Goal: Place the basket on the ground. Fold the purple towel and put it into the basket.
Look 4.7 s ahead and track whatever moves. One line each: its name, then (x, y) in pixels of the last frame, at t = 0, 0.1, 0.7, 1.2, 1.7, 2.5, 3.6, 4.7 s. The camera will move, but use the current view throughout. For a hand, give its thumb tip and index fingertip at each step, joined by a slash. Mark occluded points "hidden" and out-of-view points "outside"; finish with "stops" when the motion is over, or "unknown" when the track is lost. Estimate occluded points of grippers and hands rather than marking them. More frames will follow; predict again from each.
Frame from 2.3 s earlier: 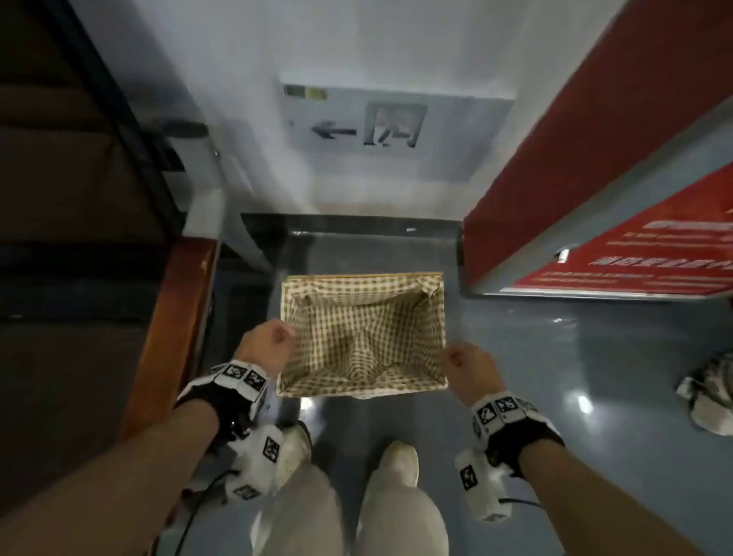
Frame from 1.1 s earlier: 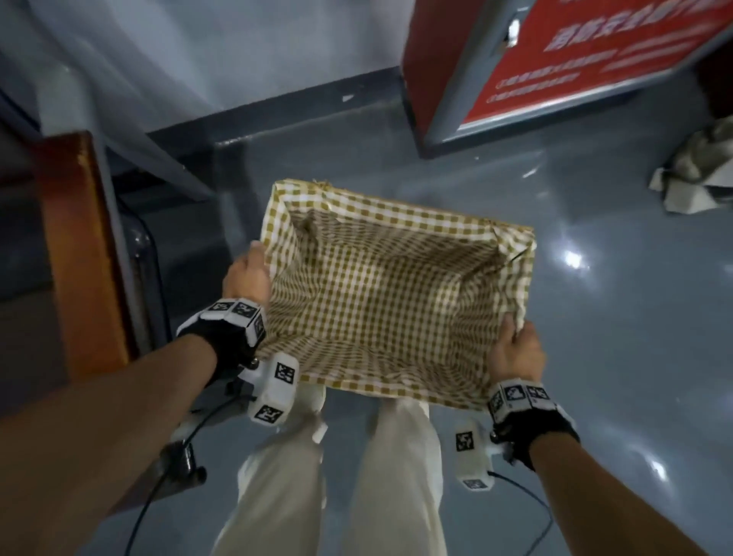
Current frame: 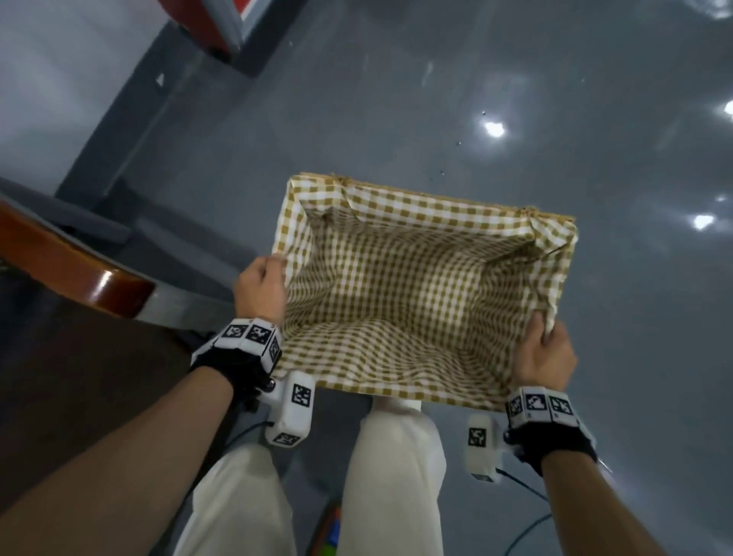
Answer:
basket with checkered lining: (418, 292) (408, 319) (361, 443) (375, 408) (362, 418) hidden hidden hidden
left hand: (275, 253)/(287, 267) (264, 270)/(275, 291) (253, 366)/(267, 367) (309, 353)/(311, 353) (264, 384)/(275, 374) outside outside outside
right hand: (542, 314)/(533, 334) (535, 348)/(524, 366) (475, 510)/(466, 513) (449, 458)/(440, 466) (389, 454)/(400, 439) outside outside outside

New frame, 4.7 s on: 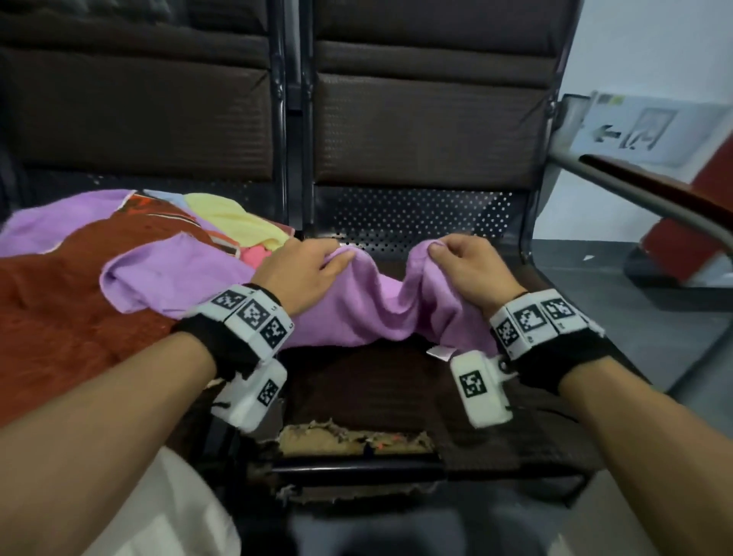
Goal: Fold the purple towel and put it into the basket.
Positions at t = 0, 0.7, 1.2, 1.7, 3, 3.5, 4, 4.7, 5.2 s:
purple towel: (361, 304) (386, 272) (380, 331) (370, 336) (394, 317) (354, 292) (355, 303) (335, 275) (342, 311)
left hand: (353, 250)/(327, 276) (327, 263)/(305, 284) (350, 254)/(354, 266) (380, 323)/(354, 314) (375, 366)/(361, 362) (327, 203)/(334, 201) (356, 198)/(358, 211) (272, 182)/(292, 188) (226, 185)/(242, 207)
right hand: (430, 244)/(424, 254) (457, 178)/(450, 195) (413, 293)/(422, 288) (386, 351)/(402, 353) (420, 274)/(412, 252) (366, 209)/(369, 207) (357, 204)/(357, 215) (367, 250)/(401, 269) (455, 318)/(448, 282)

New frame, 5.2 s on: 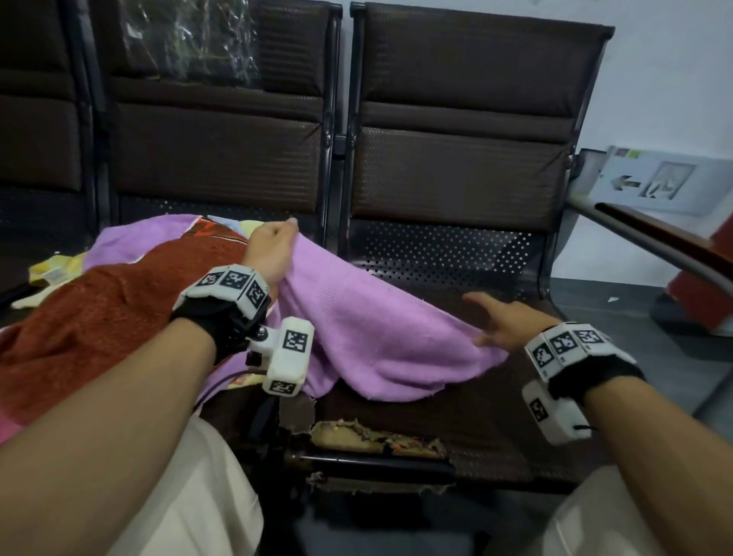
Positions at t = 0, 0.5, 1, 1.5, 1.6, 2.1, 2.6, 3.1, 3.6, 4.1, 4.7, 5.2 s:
purple towel: (372, 327) (401, 330) (439, 257) (422, 317) (415, 325) (404, 343) (413, 344) (401, 338) (405, 335) (434, 242) (427, 225) (433, 370)
left hand: (289, 219)/(300, 236) (332, 239)/(341, 235) (276, 92)/(295, 87) (324, 211)/(335, 207) (334, 231)/(342, 221) (376, 257)/(388, 250) (402, 272)/(413, 275) (366, 257)/(385, 254) (373, 249)/(389, 240) (358, 103)/(369, 96) (366, 86)/(381, 90) (378, 316)/(397, 312)
right hand: (471, 341)/(466, 310) (495, 265)/(498, 273) (633, 140)/(630, 133) (551, 247)/(550, 245) (528, 269)/(524, 261) (434, 279)/(423, 276) (409, 275)/(416, 279) (412, 296)/(440, 307) (452, 293)/(452, 287) (516, 107)/(525, 111) (517, 117)/(509, 112) (501, 343)/(495, 337)

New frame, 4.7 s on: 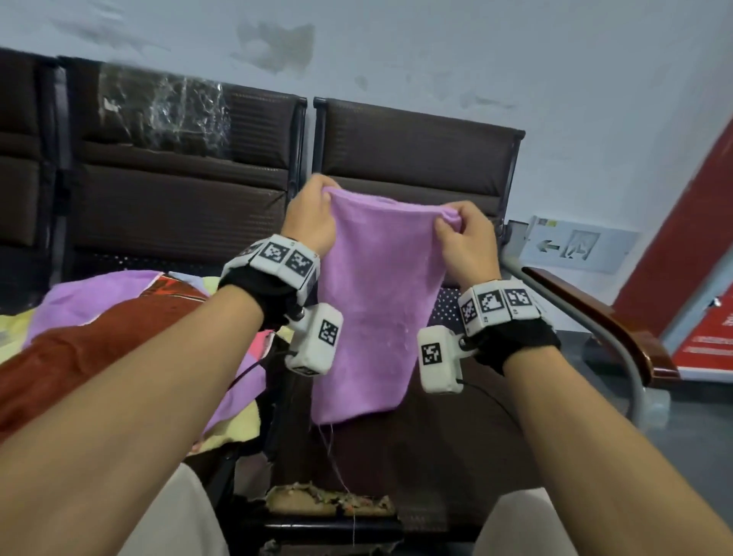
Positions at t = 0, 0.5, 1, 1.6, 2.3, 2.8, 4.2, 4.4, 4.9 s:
purple towel: (373, 300) (379, 445) (375, 430) (362, 427) (378, 437) (371, 419) (486, 393) (630, 427) outside
left hand: (321, 191)/(335, 192) (330, 383)/(347, 380) (330, 366)/(338, 362) (328, 398)/(335, 373) (337, 432)/(345, 432) (332, 409)/(333, 402) (434, 388)/(442, 358) (518, 378)/(508, 365) outside
right hand: (441, 219)/(435, 215) (436, 404)/(432, 398) (418, 381)/(419, 381) (388, 452)/(392, 441) (408, 490)/(407, 449) (405, 401)/(406, 392) (506, 341)/(497, 306) (651, 379)/(644, 349) outside

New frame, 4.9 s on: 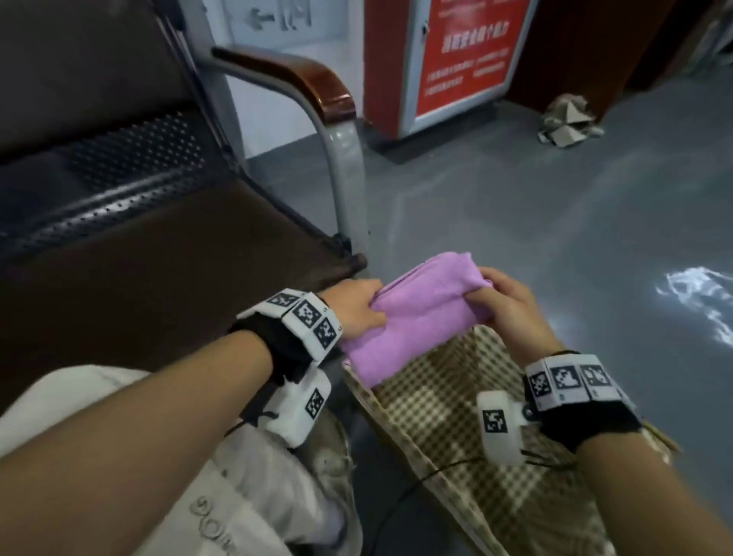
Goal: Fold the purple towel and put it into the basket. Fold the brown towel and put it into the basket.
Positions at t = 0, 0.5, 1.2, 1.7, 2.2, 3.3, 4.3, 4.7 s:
purple towel: (415, 314) (417, 376) (409, 422) hidden hidden hidden hidden hidden
left hand: (385, 317)/(376, 309) (395, 372)/(390, 364) (305, 292)/(322, 296) outside outside outside outside outside
right hand: (466, 296)/(456, 282) (445, 350)/(443, 355) (360, 301)/(354, 300) outside outside outside (8, 216)/(24, 226) outside

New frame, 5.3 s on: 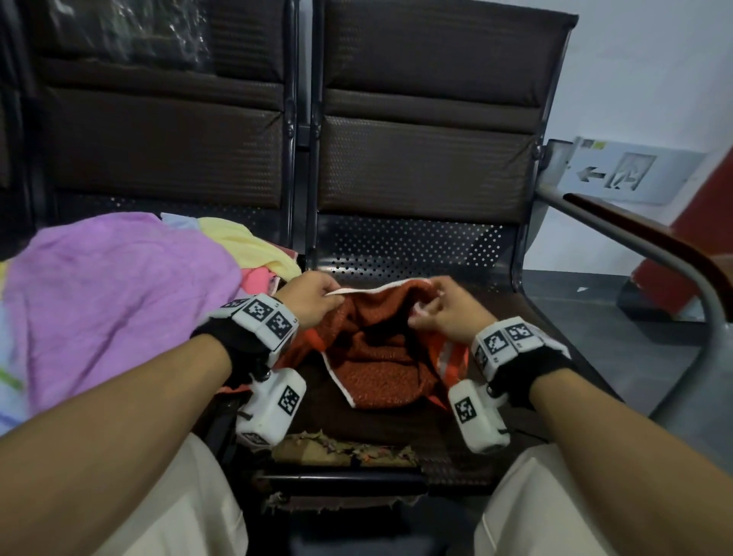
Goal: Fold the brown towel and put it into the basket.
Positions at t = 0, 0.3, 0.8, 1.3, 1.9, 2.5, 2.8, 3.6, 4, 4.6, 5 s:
brown towel with leaf pattern: (372, 344) (374, 335) (365, 328) (364, 345) (354, 335) (341, 341) (354, 340) (407, 267) (398, 331) (385, 343) (380, 347)
left hand: (343, 294)/(342, 297) (355, 241)/(351, 270) (355, 250)/(361, 243) (375, 270)/(378, 273) (353, 259)/(361, 261) (250, 254)/(263, 267) (250, 244)/(261, 247) (222, 96)/(237, 87) (302, 225)/(309, 223) (339, 264)/(353, 261) (358, 275)/(370, 272)
right hand: (408, 321)/(420, 293) (412, 306)/(418, 283) (395, 295)/(388, 270) (377, 276)/(380, 280) (380, 282)/(397, 294) (437, 336)/(441, 317) (448, 308)/(457, 315) (578, 129)/(577, 123) (493, 258)/(493, 254) (387, 282)/(387, 281) (368, 283)/(378, 285)

